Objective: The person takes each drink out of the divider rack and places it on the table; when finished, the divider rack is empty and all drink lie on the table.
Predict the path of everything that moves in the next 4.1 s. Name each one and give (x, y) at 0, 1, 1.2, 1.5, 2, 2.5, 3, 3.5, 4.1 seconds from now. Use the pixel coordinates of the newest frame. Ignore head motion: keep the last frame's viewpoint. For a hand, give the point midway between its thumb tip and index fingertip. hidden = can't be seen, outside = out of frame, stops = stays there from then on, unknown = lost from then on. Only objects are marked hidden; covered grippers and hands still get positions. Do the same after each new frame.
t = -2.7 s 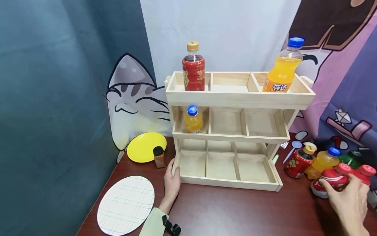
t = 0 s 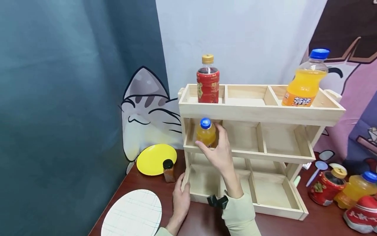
small orange soda bottle: (206, 134) (211, 135) (209, 135) (210, 136) (210, 143) (225, 158) (291, 179) (325, 191) (340, 200)
right hand: (206, 133) (204, 135) (204, 135) (204, 137) (206, 140) (223, 154) (294, 171) (328, 180) (344, 188)

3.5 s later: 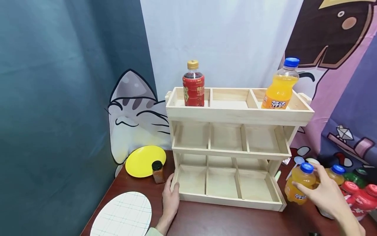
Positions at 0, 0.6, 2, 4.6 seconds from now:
small orange soda bottle: (300, 184) (312, 191) (311, 196) (311, 196)
right hand: (302, 174) (316, 180) (325, 151) unknown

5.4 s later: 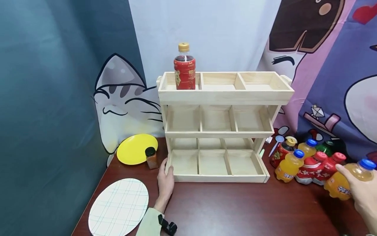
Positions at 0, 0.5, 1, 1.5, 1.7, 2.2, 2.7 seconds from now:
large orange soda bottle: (349, 180) (342, 188) (340, 188) (328, 195) stops
right hand: (350, 166) (352, 176) (355, 171) (346, 117) (317, 96) (232, 58) unknown

